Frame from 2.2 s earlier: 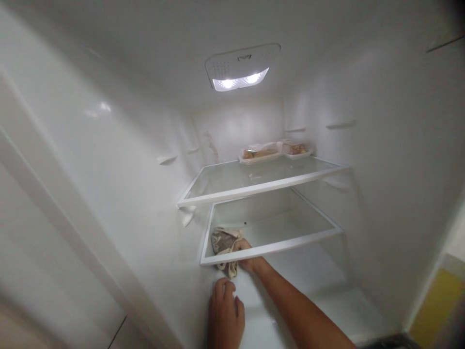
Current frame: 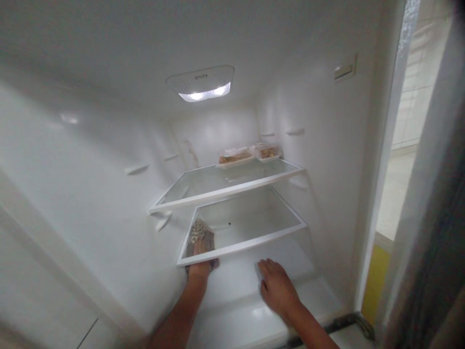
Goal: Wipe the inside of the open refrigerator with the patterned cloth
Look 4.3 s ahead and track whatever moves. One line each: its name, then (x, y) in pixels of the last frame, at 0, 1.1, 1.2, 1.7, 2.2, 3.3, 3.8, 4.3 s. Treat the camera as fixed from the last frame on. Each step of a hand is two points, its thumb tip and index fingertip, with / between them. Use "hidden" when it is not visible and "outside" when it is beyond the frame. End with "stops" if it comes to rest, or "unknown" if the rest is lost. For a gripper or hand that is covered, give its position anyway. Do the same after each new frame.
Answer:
brown patterned cloth: (201, 242) (194, 287) (193, 291) (191, 282) (202, 240) (210, 222) (256, 205) (247, 207)
left hand: (213, 256)/(213, 248) (213, 299)/(216, 286) (212, 317)/(213, 301) (198, 318)/(206, 295) (209, 255)/(212, 245) (200, 225)/(209, 213) (247, 200)/(256, 195) (238, 204)/(247, 196)

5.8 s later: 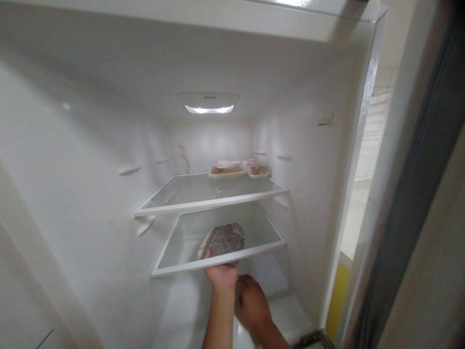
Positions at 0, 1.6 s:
brown patterned cloth: (222, 241) (250, 222)
left hand: (211, 248)/(215, 235) (240, 216)/(244, 212)
right hand: (241, 295)/(235, 282) (227, 240)/(230, 236)

